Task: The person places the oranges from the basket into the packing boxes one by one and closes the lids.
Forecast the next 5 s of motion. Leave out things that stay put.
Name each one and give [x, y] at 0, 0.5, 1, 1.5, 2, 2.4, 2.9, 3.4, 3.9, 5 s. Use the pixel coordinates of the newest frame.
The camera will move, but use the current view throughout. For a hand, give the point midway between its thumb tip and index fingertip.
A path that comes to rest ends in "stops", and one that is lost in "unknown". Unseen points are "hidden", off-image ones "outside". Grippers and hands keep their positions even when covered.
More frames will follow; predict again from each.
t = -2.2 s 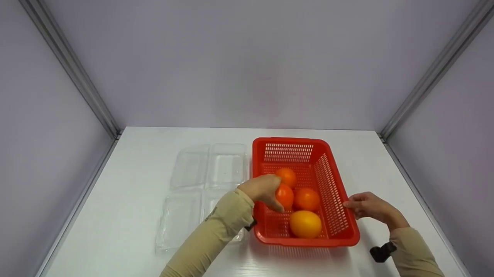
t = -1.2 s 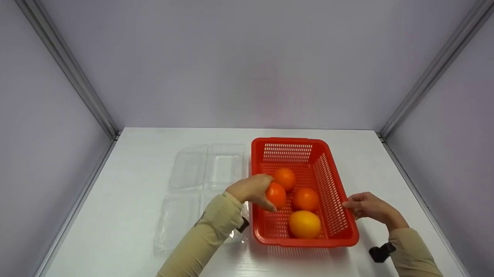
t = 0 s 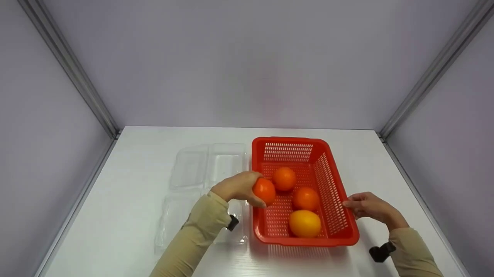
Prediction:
deep orange-colored orange: [262, 192] [258, 191] [252, 190] [246, 191] [241, 193] [239, 195] [237, 197] [235, 202] [233, 205] [232, 207]
left hand: [265, 191] [261, 192] [255, 192] [250, 194] [245, 195] [242, 195] [241, 197] [239, 202] [237, 205] [235, 209]

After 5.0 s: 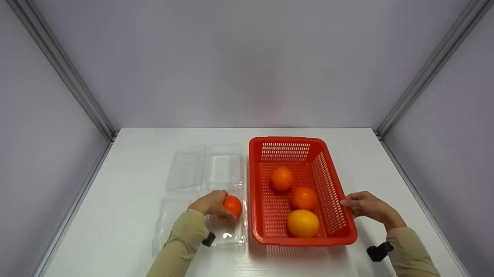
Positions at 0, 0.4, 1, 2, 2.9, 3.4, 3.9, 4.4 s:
left hand: [233, 210] [233, 211] [233, 204] [234, 197] [244, 192] [251, 190] [257, 190] [264, 189]

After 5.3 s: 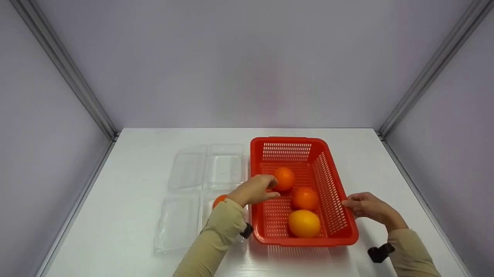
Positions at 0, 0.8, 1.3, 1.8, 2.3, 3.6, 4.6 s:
left hand: [279, 189] [288, 195] [292, 196] [296, 199] [294, 208] [297, 214] [300, 219]

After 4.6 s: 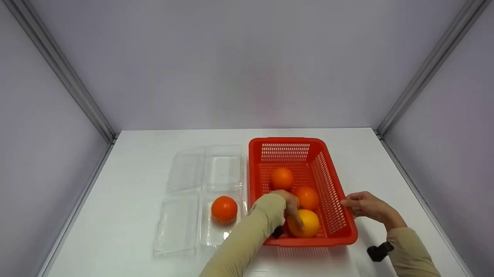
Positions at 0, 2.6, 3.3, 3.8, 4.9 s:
large yellow-colored orange: [303, 223] [291, 214] [291, 209] [289, 205] [288, 201]
left hand: [299, 219] [287, 205] [289, 205] [286, 204] [285, 200]

